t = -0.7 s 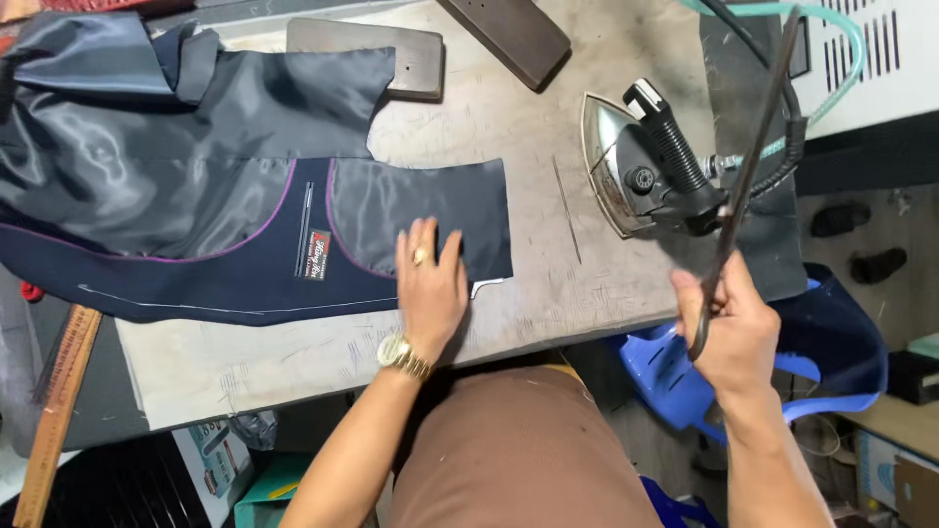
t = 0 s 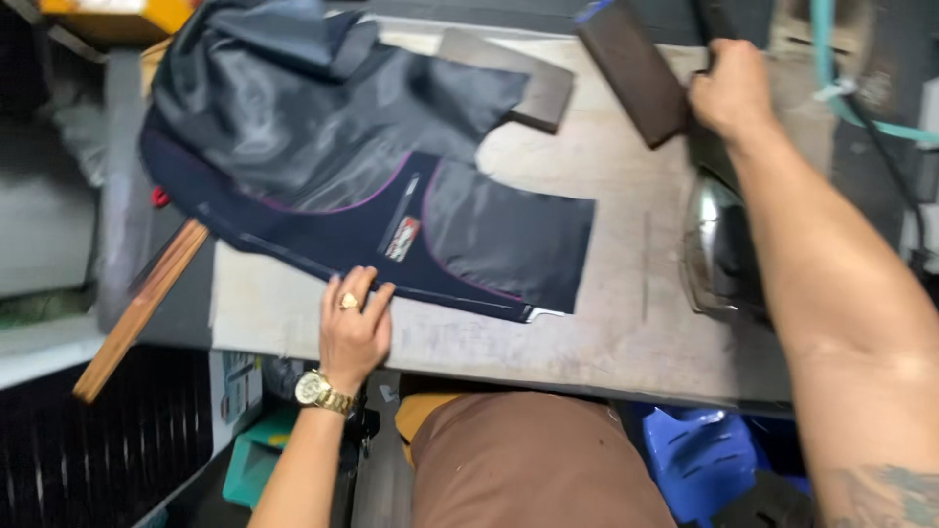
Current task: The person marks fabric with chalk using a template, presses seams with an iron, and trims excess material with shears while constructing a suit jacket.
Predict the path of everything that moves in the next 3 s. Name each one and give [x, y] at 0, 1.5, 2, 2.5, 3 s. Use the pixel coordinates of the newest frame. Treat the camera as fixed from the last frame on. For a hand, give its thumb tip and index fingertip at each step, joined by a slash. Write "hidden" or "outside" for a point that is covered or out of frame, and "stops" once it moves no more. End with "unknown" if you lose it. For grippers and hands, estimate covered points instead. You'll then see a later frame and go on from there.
navy jacket front panel: [352, 169] [346, 303] [332, 225] [331, 179] [331, 179]
grey rectangular metal weight: [511, 73] [511, 73] [511, 73] [511, 73] [498, 24]
left hand: [389, 303]/[399, 287] outside [180, 100]/[181, 100] [413, 130]/[427, 92] [490, 105]/[513, 68]

